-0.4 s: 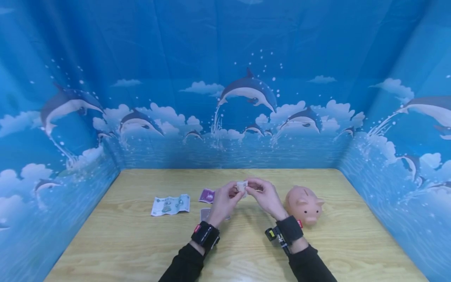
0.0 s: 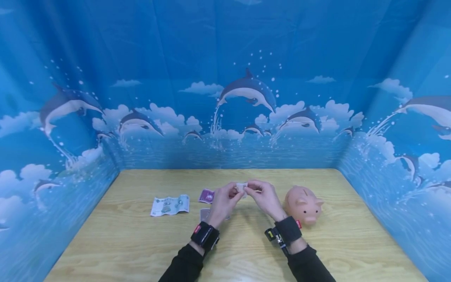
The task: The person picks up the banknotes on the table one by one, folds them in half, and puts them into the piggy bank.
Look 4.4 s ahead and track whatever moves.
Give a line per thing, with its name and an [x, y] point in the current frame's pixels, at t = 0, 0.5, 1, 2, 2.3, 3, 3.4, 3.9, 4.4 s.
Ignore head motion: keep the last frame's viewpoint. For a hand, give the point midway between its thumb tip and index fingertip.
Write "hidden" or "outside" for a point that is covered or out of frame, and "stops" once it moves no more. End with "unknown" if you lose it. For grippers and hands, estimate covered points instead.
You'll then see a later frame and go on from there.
pale folded banknote: [241, 187] [244, 184] [244, 185] [243, 187] [244, 187] [247, 186] [249, 184] [251, 183] [254, 185]

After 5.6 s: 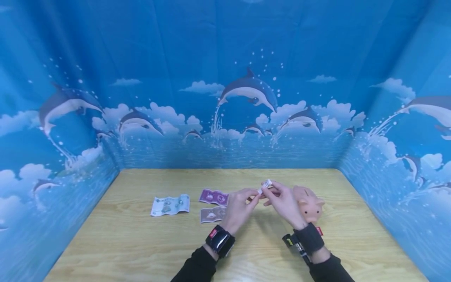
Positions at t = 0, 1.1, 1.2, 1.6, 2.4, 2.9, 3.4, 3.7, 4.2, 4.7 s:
pale folded banknote: [265, 186] [282, 184] [284, 183] [295, 182] [312, 182] [314, 182] [313, 183] stops
left hand: [260, 196] [279, 192] [280, 192] [285, 194] [294, 195] [301, 197] [307, 200] stops
right hand: [260, 186] [277, 186] [280, 185] [292, 182] [309, 181] [311, 183] [310, 183] [310, 183] [309, 183] [307, 186]

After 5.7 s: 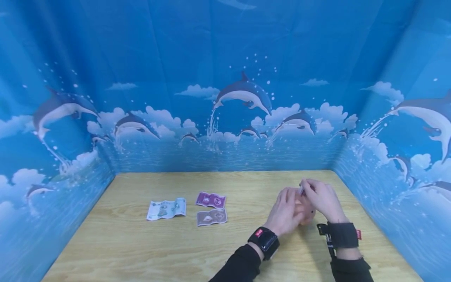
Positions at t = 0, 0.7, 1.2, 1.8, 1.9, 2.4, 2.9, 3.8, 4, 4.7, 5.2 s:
left hand: [299, 202] [300, 200] [301, 200] [300, 200] [300, 199] [300, 200] [300, 200] [298, 200] [294, 198] [273, 199] [245, 207]
right hand: [301, 183] [299, 186] [299, 190] [299, 191] [299, 191] [298, 192] [298, 193] [299, 188] [294, 185] [288, 188] [281, 190]

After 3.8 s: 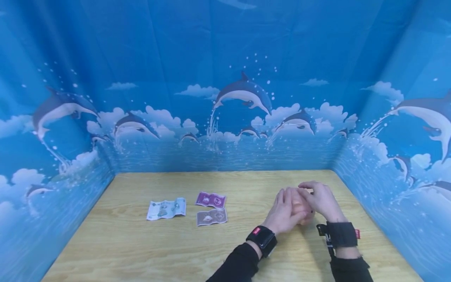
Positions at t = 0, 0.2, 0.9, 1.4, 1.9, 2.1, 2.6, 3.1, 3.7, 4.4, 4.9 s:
brown banknote: [211, 217] [211, 217] [211, 217] [211, 217] [211, 217] [211, 217] [213, 216] [214, 215] [214, 210] [220, 199] [224, 200]
left hand: [298, 200] [294, 198] [273, 199] [245, 207] [224, 206] [220, 207] [207, 220] [204, 223] [208, 214] [215, 202] [216, 201]
right hand: [299, 188] [294, 185] [288, 188] [281, 190] [260, 197] [254, 202] [234, 211] [222, 218] [225, 207] [224, 194] [225, 196]

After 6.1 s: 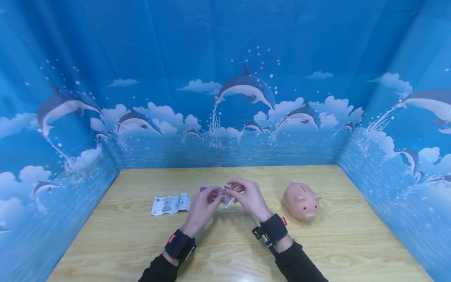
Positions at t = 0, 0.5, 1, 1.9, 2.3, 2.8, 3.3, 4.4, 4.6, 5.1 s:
brown banknote: [225, 197] [223, 191] [225, 191] [226, 188] [225, 188] [225, 188] [225, 189] [232, 187] [231, 186] [237, 186]
left hand: [222, 193] [218, 190] [219, 190] [225, 192] [226, 194] [226, 196] [225, 194] [229, 197] [228, 195] [235, 194]

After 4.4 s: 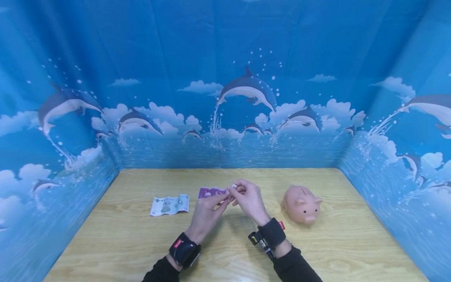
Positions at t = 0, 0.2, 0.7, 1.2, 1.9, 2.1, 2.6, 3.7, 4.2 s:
brown banknote: [232, 189] [231, 187] [237, 188] [254, 189] [270, 184] [271, 184] [275, 182] [306, 181] [308, 183]
left hand: [229, 199] [228, 197] [235, 196] [253, 196] [268, 191] [268, 190] [273, 187] [294, 191] [304, 196]
right hand: [227, 190] [225, 191] [232, 191] [249, 192] [265, 187] [265, 187] [269, 184] [300, 182] [304, 185]

